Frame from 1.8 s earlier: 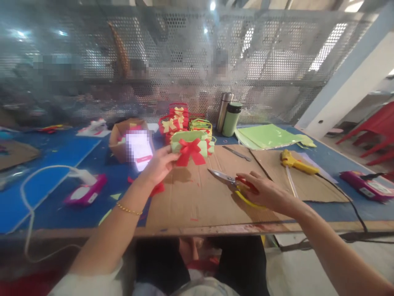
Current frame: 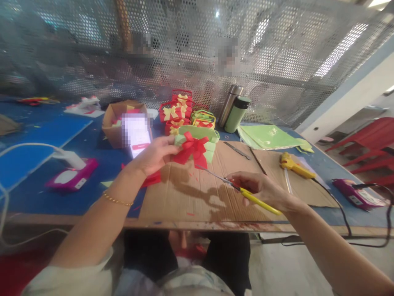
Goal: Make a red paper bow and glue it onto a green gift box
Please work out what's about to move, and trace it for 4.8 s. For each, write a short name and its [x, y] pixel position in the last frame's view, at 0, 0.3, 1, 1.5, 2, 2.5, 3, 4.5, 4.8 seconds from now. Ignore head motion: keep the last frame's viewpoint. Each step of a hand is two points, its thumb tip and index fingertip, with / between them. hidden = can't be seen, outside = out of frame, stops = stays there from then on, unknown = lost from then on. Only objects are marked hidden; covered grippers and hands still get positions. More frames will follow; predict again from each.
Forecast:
green gift box with red bow: [197, 146] [197, 146] [197, 147] [197, 147] [197, 146] [200, 151] [201, 153] [202, 156] [203, 156]
scissors with red and yellow handles: [240, 189] [240, 189] [240, 189] [240, 192] [242, 193] [232, 187] [231, 187] stops
left hand: [185, 151]/[189, 144] [185, 151]/[189, 146] [186, 152]/[190, 148] [187, 152]/[190, 148] [186, 152]/[190, 147] [191, 156]/[194, 151] [193, 158]/[196, 152] [195, 160]/[198, 157] [195, 161]/[198, 157]
right hand: [237, 205]/[225, 185] [236, 204]/[225, 185] [235, 201]/[225, 186] [234, 201]/[226, 187] [233, 205]/[228, 192] [226, 200]/[221, 188] [224, 200]/[219, 186] stops

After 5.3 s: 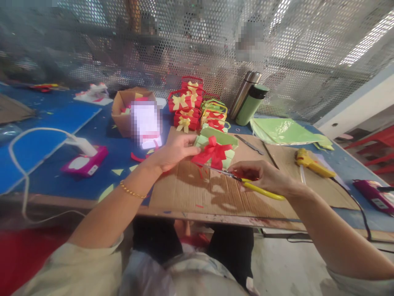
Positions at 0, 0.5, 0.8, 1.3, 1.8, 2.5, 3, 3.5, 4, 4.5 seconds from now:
green gift box with red bow: [215, 148] [216, 148] [216, 149] [216, 148] [216, 149] [216, 150] [213, 145] [207, 132] [210, 132] [214, 136]
scissors with red and yellow handles: [241, 179] [241, 180] [242, 179] [243, 178] [242, 179] [241, 180] [252, 186] [278, 175] [289, 174] [289, 174]
left hand: [207, 152]/[211, 147] [208, 153]/[212, 148] [209, 153]/[213, 148] [209, 153]/[212, 148] [208, 153]/[212, 149] [209, 154]/[212, 150] [207, 150]/[210, 146] [200, 143]/[201, 135] [203, 144]/[201, 134] [210, 146]/[209, 138]
right hand: [234, 191]/[227, 178] [236, 193]/[226, 179] [237, 192]/[227, 179] [237, 192]/[227, 178] [233, 190]/[225, 179] [234, 192]/[224, 177] [240, 202]/[226, 183] [253, 176]/[252, 169] [256, 168]/[253, 163] unknown

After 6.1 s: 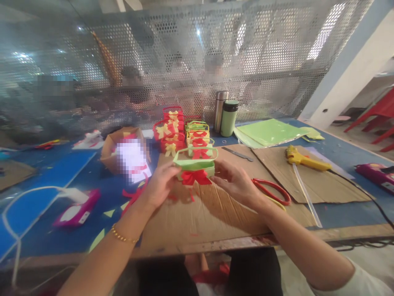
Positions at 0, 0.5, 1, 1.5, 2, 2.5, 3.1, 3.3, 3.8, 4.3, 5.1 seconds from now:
left hand: [183, 167]/[187, 167] [183, 168]/[186, 169] [192, 175]/[196, 170] [191, 172]/[196, 167] [192, 172]/[197, 171] [194, 178]/[197, 171] [185, 176]/[192, 168] [185, 174]/[190, 167] [190, 177]/[196, 168] [193, 178]/[200, 169] [195, 178]/[199, 171]
right hand: [210, 177]/[203, 164] [220, 169]/[213, 171] [214, 174]/[213, 181] [215, 176]/[214, 184] [211, 176]/[213, 184] [209, 177]/[212, 184] [206, 180]/[210, 188] [216, 170]/[218, 183] [201, 176]/[193, 169] [202, 176]/[194, 172] [207, 175]/[200, 177]

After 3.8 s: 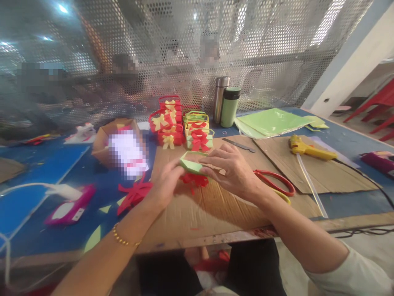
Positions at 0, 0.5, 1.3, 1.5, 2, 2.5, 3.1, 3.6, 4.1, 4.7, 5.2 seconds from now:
left hand: [189, 169]/[195, 160] [192, 170]/[199, 161] [194, 171]/[198, 164] [195, 170]/[199, 162] [194, 171]/[198, 163] [194, 170]/[198, 165] [194, 174]/[198, 161] [193, 176]/[199, 161] [192, 175]/[199, 160] [193, 172]/[197, 160] [195, 163]/[197, 163]
right hand: [201, 169]/[192, 161] [201, 169]/[193, 164] [207, 167]/[200, 170] [205, 167]/[201, 170] [203, 168]/[208, 172] [204, 167]/[205, 171] [204, 167]/[206, 171] [204, 166]/[207, 172] [203, 168]/[205, 170] [202, 166]/[204, 169] [199, 165]/[200, 171]

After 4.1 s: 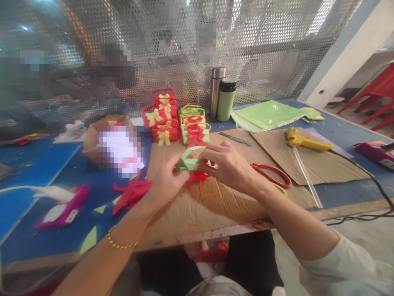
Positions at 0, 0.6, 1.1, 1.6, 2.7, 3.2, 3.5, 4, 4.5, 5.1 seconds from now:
left hand: [188, 172]/[195, 156] [190, 168]/[193, 156] [191, 159]/[194, 159] [184, 157]/[186, 155] unknown
right hand: [199, 164]/[201, 166] [198, 162]/[201, 165] [195, 161]/[196, 167] [212, 147]/[211, 156] [207, 151]/[203, 159] [204, 156]/[203, 159] [205, 155]/[204, 161] [207, 154]/[203, 161] [204, 157]/[199, 157] [204, 156]/[203, 159]

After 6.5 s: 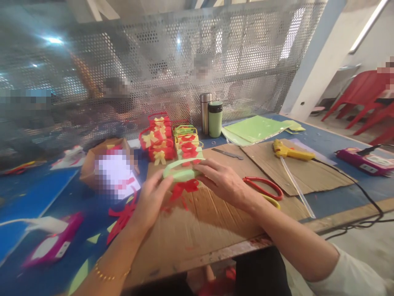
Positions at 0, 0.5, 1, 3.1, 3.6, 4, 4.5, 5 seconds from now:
left hand: [174, 175]/[179, 171] [176, 176]/[181, 172] [176, 178]/[180, 176] [180, 173]/[178, 167] [176, 170]/[178, 168] [171, 170]/[171, 167] [172, 171]/[169, 173] [173, 171]/[173, 172]
right hand: [198, 176]/[189, 172] [196, 179]/[194, 176] [196, 180]/[196, 180] [198, 169]/[194, 172] [192, 173]/[187, 175] [195, 172]/[194, 171] [204, 167]/[209, 173] [195, 173]/[189, 162]

